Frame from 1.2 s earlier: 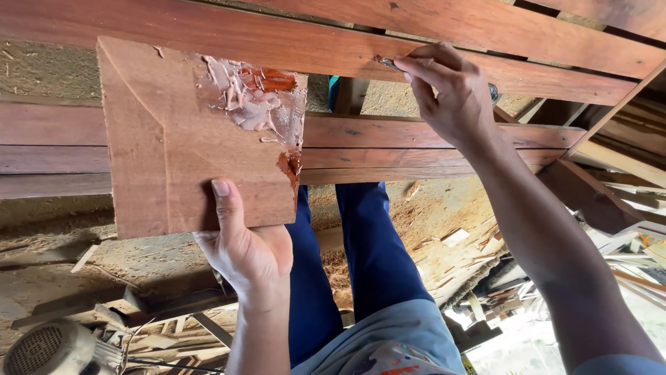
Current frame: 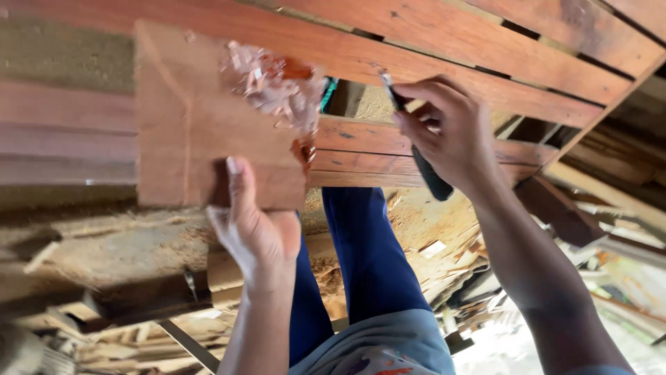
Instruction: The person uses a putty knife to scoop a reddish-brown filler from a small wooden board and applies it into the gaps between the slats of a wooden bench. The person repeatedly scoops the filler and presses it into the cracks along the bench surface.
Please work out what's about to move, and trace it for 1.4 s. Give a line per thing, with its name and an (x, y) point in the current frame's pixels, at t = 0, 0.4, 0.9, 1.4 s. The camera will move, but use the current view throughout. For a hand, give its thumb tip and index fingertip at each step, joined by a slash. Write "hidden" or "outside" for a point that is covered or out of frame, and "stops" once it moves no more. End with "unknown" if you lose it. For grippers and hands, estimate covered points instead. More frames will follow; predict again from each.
small wooden board with filler: (226, 121) (233, 149) (226, 198) (228, 202)
black-handled putty knife: (414, 138) (456, 106) (405, 42) (402, 34)
left hand: (239, 162)/(235, 154) (249, 184)/(236, 176) (233, 230)/(223, 201) (234, 234)/(219, 205)
right hand: (398, 115)/(396, 90) (432, 102)/(419, 98) (413, 42)/(386, 58) (442, 37)/(389, 51)

